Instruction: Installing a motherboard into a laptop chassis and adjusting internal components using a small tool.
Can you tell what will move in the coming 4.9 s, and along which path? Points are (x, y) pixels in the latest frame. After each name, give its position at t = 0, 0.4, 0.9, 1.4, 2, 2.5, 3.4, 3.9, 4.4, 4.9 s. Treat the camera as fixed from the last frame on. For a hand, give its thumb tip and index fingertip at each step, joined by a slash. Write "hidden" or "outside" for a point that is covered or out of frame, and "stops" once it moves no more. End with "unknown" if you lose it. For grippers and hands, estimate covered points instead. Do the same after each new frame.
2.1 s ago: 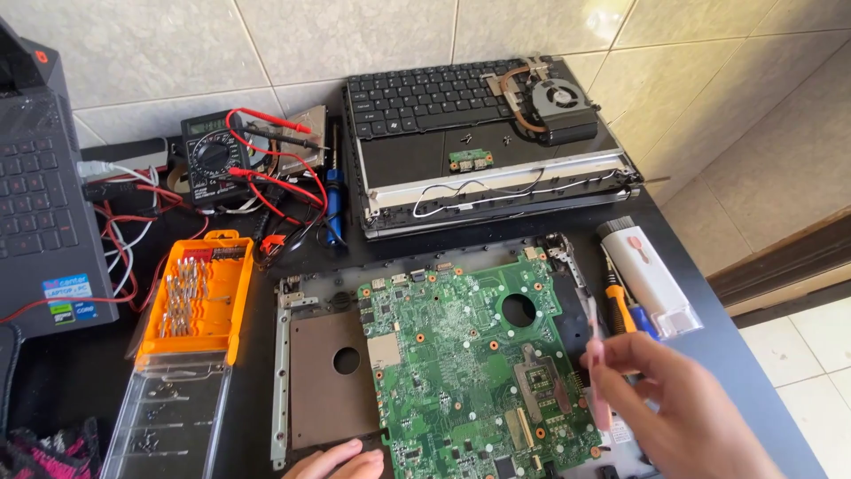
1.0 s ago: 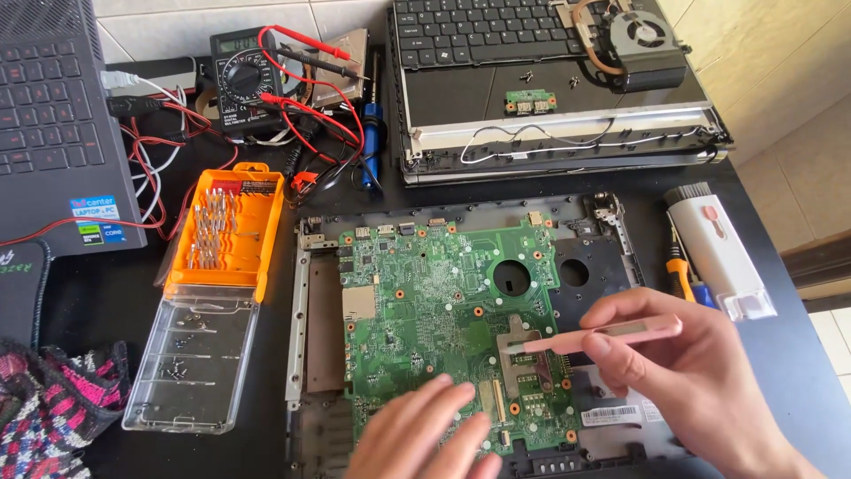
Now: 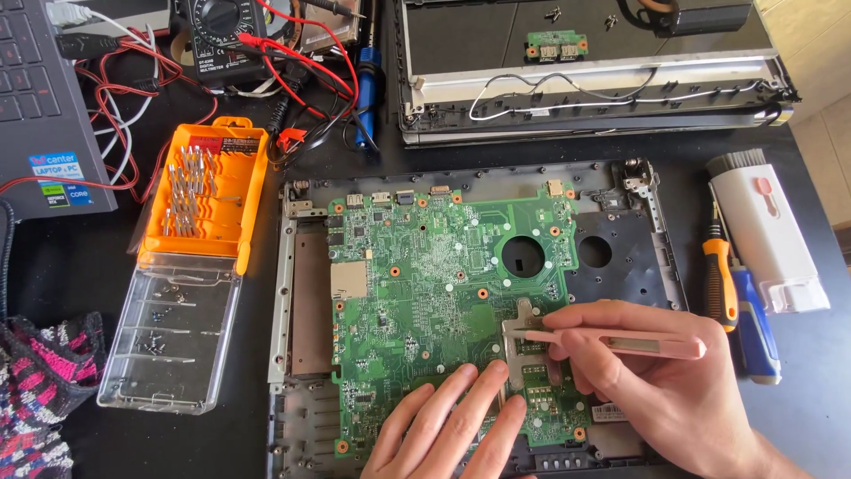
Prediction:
pink cleaning pen tool: (609, 342) (610, 338) (616, 337) (621, 367) (619, 363) (619, 374) (621, 351) (616, 349) (621, 348) (632, 336)
right hand: (571, 338)/(548, 328) (571, 330)/(550, 326) (574, 327)/(551, 328) (574, 361)/(553, 380) (574, 355)/(560, 378) (572, 366)/(557, 388) (575, 341)/(557, 349) (569, 338)/(552, 352) (574, 333)/(555, 342) (585, 317)/(565, 329)

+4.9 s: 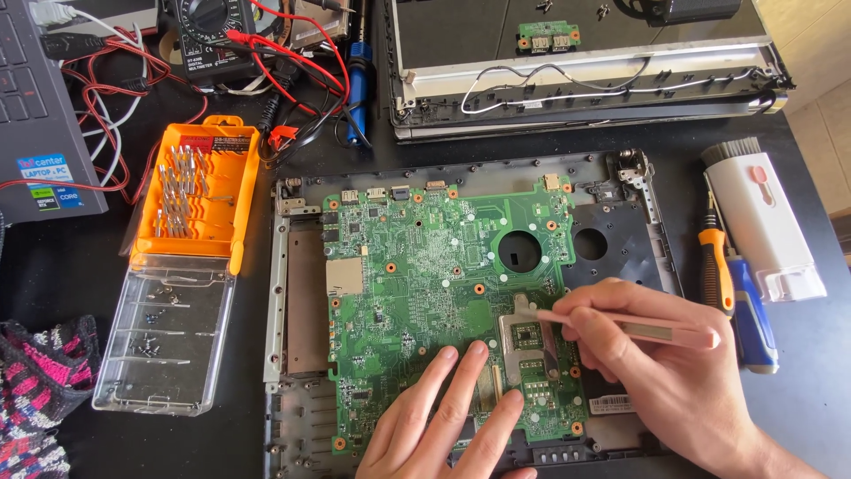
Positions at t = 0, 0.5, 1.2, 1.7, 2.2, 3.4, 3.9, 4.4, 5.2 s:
pink cleaning pen tool: (626, 327) (628, 317) (630, 316) (633, 314) (645, 320) (654, 330) (650, 352) (651, 339) (655, 347)
right hand: (579, 310)/(560, 322) (584, 298)/(560, 311) (587, 301)/(566, 315) (590, 299)/(569, 311) (602, 304)/(583, 327) (605, 323)/(591, 350) (603, 354)/(591, 381) (602, 336)/(585, 354) (607, 342)/(595, 372)

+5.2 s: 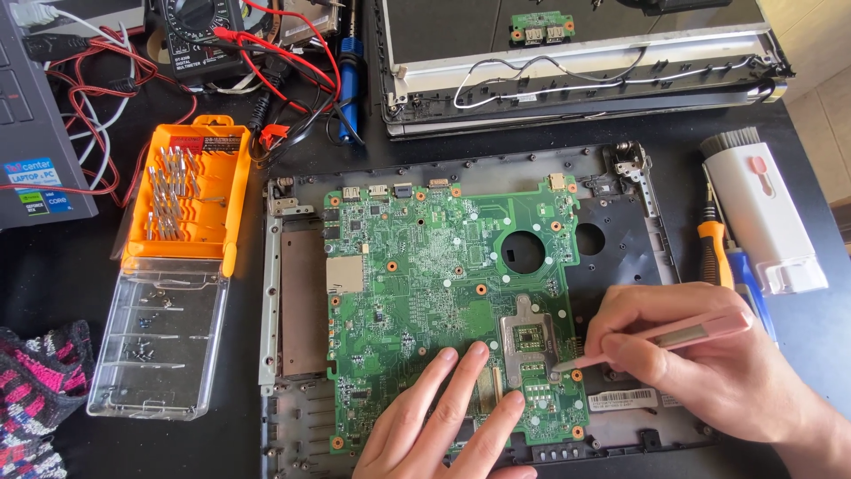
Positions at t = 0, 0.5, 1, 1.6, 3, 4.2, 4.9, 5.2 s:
pink cleaning pen tool: (652, 342) (642, 346) (635, 348) (627, 351) (615, 352) (611, 348) (627, 319) (629, 310)
right hand: (602, 339)/(592, 368) (594, 344)/(569, 354) (585, 344)/(558, 357) (578, 349)/(552, 359) (569, 353)/(539, 353) (569, 352)/(533, 351) (580, 309)/(556, 313) (588, 301)/(564, 301)

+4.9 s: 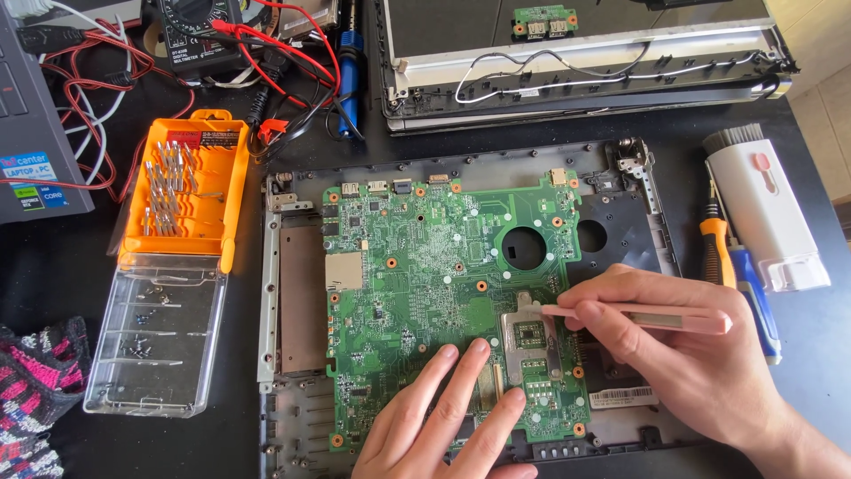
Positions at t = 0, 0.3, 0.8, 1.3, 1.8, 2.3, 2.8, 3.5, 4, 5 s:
pink cleaning pen tool: (630, 317) (632, 307) (638, 308) (648, 314) (653, 313) (655, 314) (653, 323) (649, 345) (646, 336) (634, 342)
right hand: (583, 306)/(558, 310) (591, 298)/(567, 298) (589, 297)/(572, 313) (601, 302)/(588, 328) (605, 302)/(595, 330) (608, 301)/(597, 332) (604, 319)/(598, 349) (600, 345)/(590, 375) (596, 330)/(579, 354) (584, 339)/(561, 356)

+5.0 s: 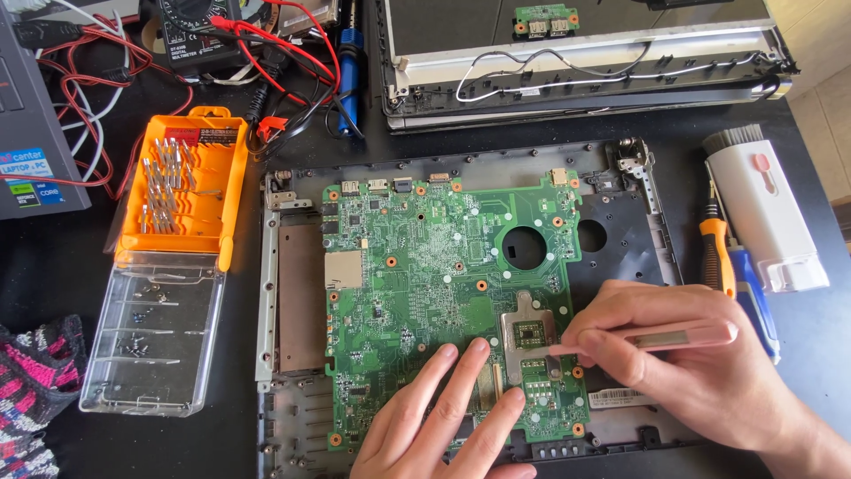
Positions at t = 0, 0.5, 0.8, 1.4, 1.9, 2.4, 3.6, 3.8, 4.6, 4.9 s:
pink cleaning pen tool: (634, 342) (624, 344) (617, 350) (610, 361) (617, 350) (616, 357) (616, 331) (618, 335) (634, 318) (639, 314)
right hand: (584, 338)/(561, 355) (576, 342)/(553, 355) (570, 353)/(543, 356) (565, 367)/(542, 360) (569, 349)/(551, 357) (564, 363)/(548, 370) (570, 325)/(544, 322) (572, 330)/(545, 330) (586, 306)/(564, 319) (590, 300)/(579, 325)

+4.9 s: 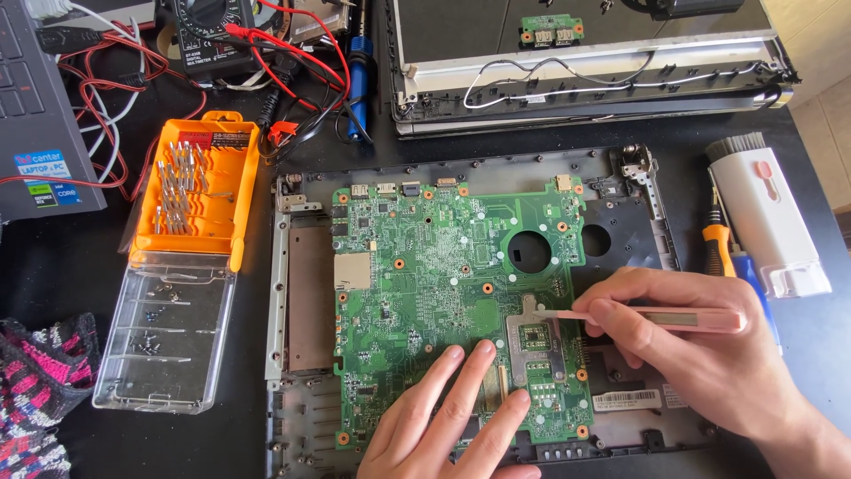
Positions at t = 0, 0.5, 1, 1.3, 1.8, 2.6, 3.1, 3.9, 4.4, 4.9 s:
pink cleaning pen tool: (644, 318) (657, 320) (658, 343) (608, 384) (608, 395) (602, 385) (590, 396) (590, 402) (586, 409) (565, 450)
left hand: (544, 459)/(523, 395) (543, 460)/(522, 392) (527, 470)/(506, 381) (502, 472)/(472, 383) (501, 474)/(471, 385) (503, 472)/(471, 385) (502, 472)/(471, 386) (502, 474)/(470, 388) (501, 472)/(469, 387) (499, 466)/(459, 381)
right hand: (595, 304)/(584, 328) (609, 308)/(597, 335) (610, 337)/(595, 338) (552, 378)/(547, 382) (548, 391)/(545, 398) (548, 379)/(541, 380) (529, 390)/(526, 386) (535, 404)/(524, 399) (530, 412)/(518, 401) (510, 451)/(497, 445)

